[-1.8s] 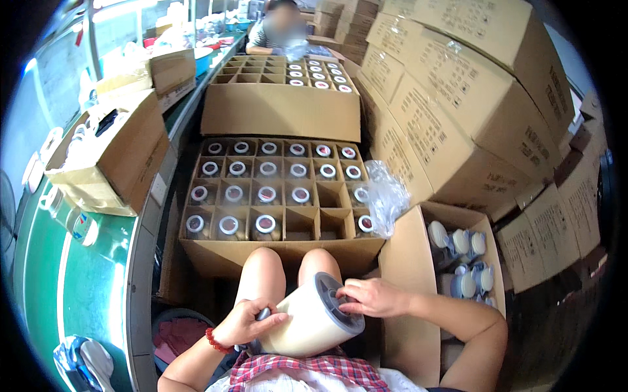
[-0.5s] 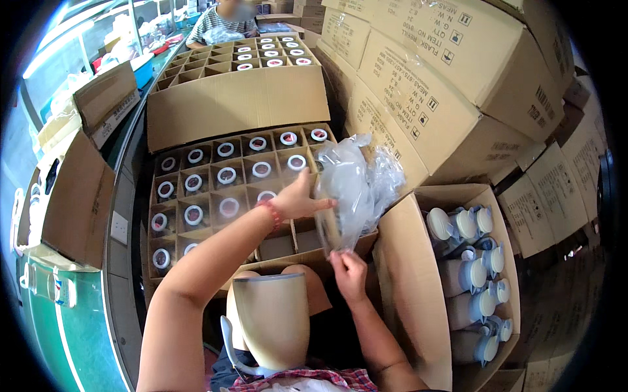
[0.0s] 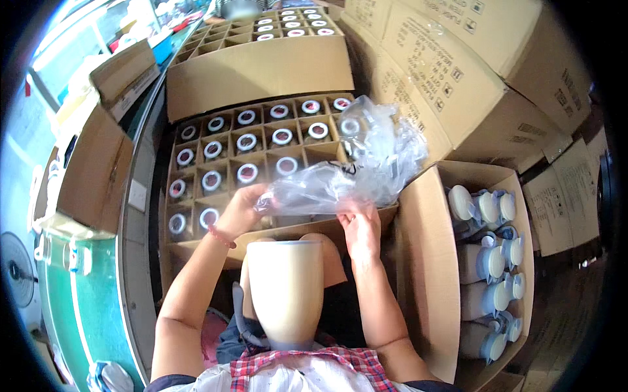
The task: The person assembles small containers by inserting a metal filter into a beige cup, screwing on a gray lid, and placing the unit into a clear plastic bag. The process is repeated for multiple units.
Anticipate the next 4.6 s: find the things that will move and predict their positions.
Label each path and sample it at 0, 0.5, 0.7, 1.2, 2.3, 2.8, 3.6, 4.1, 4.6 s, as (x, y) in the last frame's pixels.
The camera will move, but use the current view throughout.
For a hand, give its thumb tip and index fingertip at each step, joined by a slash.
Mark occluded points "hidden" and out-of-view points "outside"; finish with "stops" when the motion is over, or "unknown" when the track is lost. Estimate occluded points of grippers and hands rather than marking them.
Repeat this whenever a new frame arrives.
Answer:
beige flask shell with gray handle: (285, 292) (285, 292) (285, 292) (285, 292) (285, 287) (86, 324) (49, 301) stops
clear plastic bag: (319, 189) (301, 222) (291, 240) (291, 270) (283, 272) (83, 313) (48, 300) stops
beige flask shell with gray handle: (457, 210) (457, 210) (457, 210) (457, 210) (464, 206) (442, 184) (391, 141) (287, 304) (285, 302)
left hand: (274, 210)/(276, 202) (243, 268)/(244, 264) (242, 267)/(244, 266) (222, 281)/(223, 283) (251, 335)/(253, 327) (99, 359)/(97, 357) (42, 249)/(34, 250) (242, 267)/(254, 268) (237, 278)/(253, 256)
right hand: (352, 205)/(358, 196) (332, 271)/(330, 264) (334, 287)/(334, 283) (334, 322)/(337, 320) (442, 228)/(443, 217) (462, 191)/(467, 176) (477, 214)/(489, 172) (323, 283)/(319, 260) (295, 216)/(272, 212)

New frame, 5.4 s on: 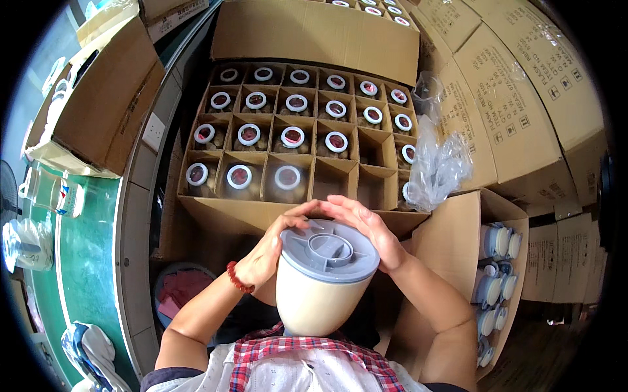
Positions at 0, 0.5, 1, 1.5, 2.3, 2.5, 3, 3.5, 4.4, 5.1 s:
beige flask shell with gray handle: (319, 291) (314, 300) (315, 275) (315, 275) (315, 275) (315, 275) (315, 275) (315, 275) (312, 284) (307, 283)
round gray screw lid: (329, 250) (318, 242) (174, 184) (222, 158) (239, 149) (242, 155) (223, 167) (246, 175) (314, 238) (318, 235)
silvery glass liner with white ring: (286, 181) (286, 181) (285, 183) (276, 160) (316, 185) (316, 194) (308, 230) (304, 239) hidden hidden
left hand: (279, 238)/(310, 223) (352, 270)/(349, 230) (194, 192)/(209, 200) (244, 163)/(279, 156) (273, 155)/(307, 153) (275, 164)/(305, 159) (225, 190)/(244, 180) (230, 201)/(230, 177) (267, 225)/(291, 234) (296, 247)/(303, 246)
right hand: (363, 206)/(328, 197) (261, 185)/(240, 214) (298, 193)/(295, 184) (308, 177)/(291, 160) (338, 142)/(325, 142) (337, 163)/(326, 150) (310, 248)/(305, 230) (300, 186)/(303, 165) (354, 260)/(340, 251) (356, 186)/(321, 198)

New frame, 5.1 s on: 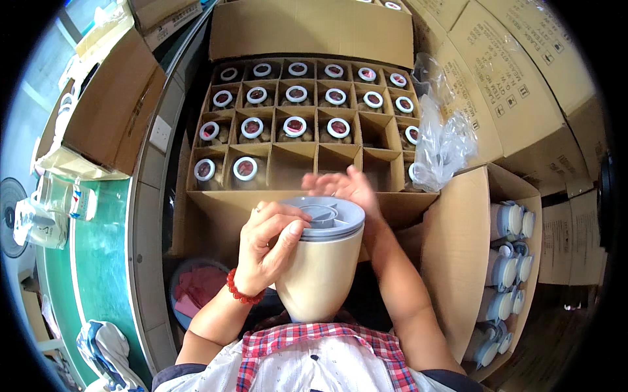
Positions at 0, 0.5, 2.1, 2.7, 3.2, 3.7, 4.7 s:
beige flask shell with gray handle: (316, 269) (320, 266) (330, 264) (332, 265) (320, 275) (320, 274) (336, 271)
round gray screw lid: (319, 217) (330, 214) (335, 218) (342, 219) (325, 231) (326, 228) (345, 219)
left hand: (295, 227)/(304, 228) (290, 204)/(306, 194) (285, 206)/(306, 217) (299, 225)/(312, 226) (273, 221)/(291, 236) (277, 233)/(293, 237) (350, 239)/(351, 225)
right hand: (354, 167)/(320, 182) (350, 164)/(316, 180) (369, 194)/(345, 193) (367, 181)/(332, 199) (361, 233)/(337, 224) (360, 202)/(323, 200) (341, 167)/(298, 180)

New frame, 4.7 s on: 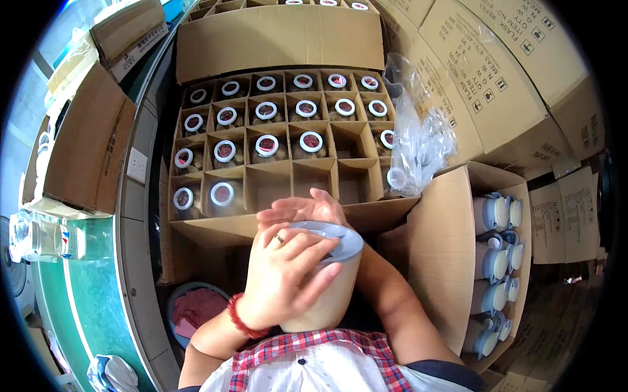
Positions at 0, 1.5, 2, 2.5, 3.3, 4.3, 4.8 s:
beige flask shell with gray handle: (322, 289) (316, 319) (282, 288) (306, 275) (306, 275) (306, 275) (293, 256)
round gray screw lid: (324, 241) (343, 312) (273, 245) (304, 224) (304, 224) (304, 224) hidden
clear plastic bag: hidden (420, 144) (420, 144) (410, 130) (305, 172) (301, 277) (297, 268)
left hand: (329, 264)/(330, 249) (277, 278)/(285, 281) (232, 260)/(244, 264) (226, 217)/(238, 226) (266, 164)/(271, 151) (261, 380)/(270, 368) (265, 322)/(269, 313)
right hand: (315, 187)/(274, 205) (342, 338)/(349, 312) (345, 188)/(346, 177) (407, 95)/(411, 94) (361, 203)/(350, 205) (348, 348)/(353, 346) (491, 260)/(495, 248)

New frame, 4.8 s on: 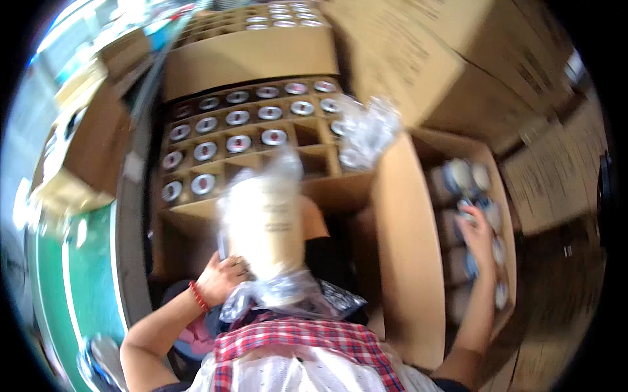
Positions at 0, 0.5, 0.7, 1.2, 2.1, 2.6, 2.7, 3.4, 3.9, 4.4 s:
beige flask shell with gray handle: (267, 227) (52, 298) (48, 286) (47, 272) (40, 239) stops
clear plastic bag: (270, 235) (47, 296) (38, 284) (37, 273) (35, 238) stops
beige flask shell with gray handle: (459, 227) (453, 197) (450, 183) (437, 145) (276, 262) (266, 237) (269, 235) (268, 237) (282, 250) (283, 253)
round gray screw lid: hidden hidden hidden hidden (270, 223) (267, 204) (270, 201) (267, 203) (274, 206) (273, 205)
left hand: (242, 288)/(246, 280) (63, 322)/(59, 314) (34, 283)/(38, 289) (32, 264)/(27, 281) (236, 185)/(269, 187) (333, 262)/(327, 208) (324, 264)/(336, 205) (325, 256)/(320, 204) (233, 186)/(265, 175) (257, 218)/(250, 185)
right hand: (460, 220)/(463, 210) (467, 206)/(480, 194) (460, 188)/(473, 176) (497, 166)/(504, 152) (280, 202)/(271, 193) (210, 182)/(194, 210) (224, 168)/(208, 191) (238, 180)/(213, 194) (307, 175)/(288, 179) (272, 169)/(246, 183)

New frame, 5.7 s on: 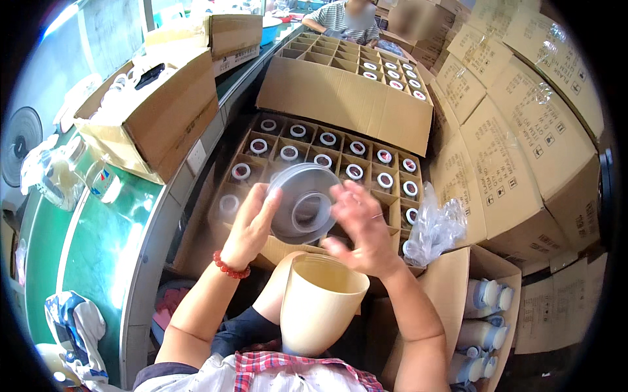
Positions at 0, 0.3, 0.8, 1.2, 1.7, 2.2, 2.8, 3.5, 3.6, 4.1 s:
round gray screw lid: (304, 204) (276, 201) (255, 197) (191, 202) (208, 225) (246, 186) (268, 191) (267, 208) (259, 209) (243, 205)
silvery glass liner with white ring: hidden hidden hidden (268, 218) (268, 205) (305, 193) (329, 223) (321, 256) (319, 264) (318, 272)
left hand: (277, 192)/(282, 195) (256, 198)/(259, 198) (242, 199)/(242, 197) (169, 212)/(179, 204) (224, 234)/(243, 229) (272, 183)/(304, 181) (301, 196)/(325, 196) (287, 227)/(305, 230) (278, 228)/(294, 229) (236, 223)/(247, 219)
right hand: (330, 237)/(335, 201) (308, 232)/(301, 187) (267, 210)/(278, 188) (281, 224)/(276, 212) (282, 208)/(283, 199) (313, 235)/(300, 216) (353, 191)/(342, 191) (330, 268)/(328, 255) (327, 276)/(331, 265) (329, 286)/(314, 265)

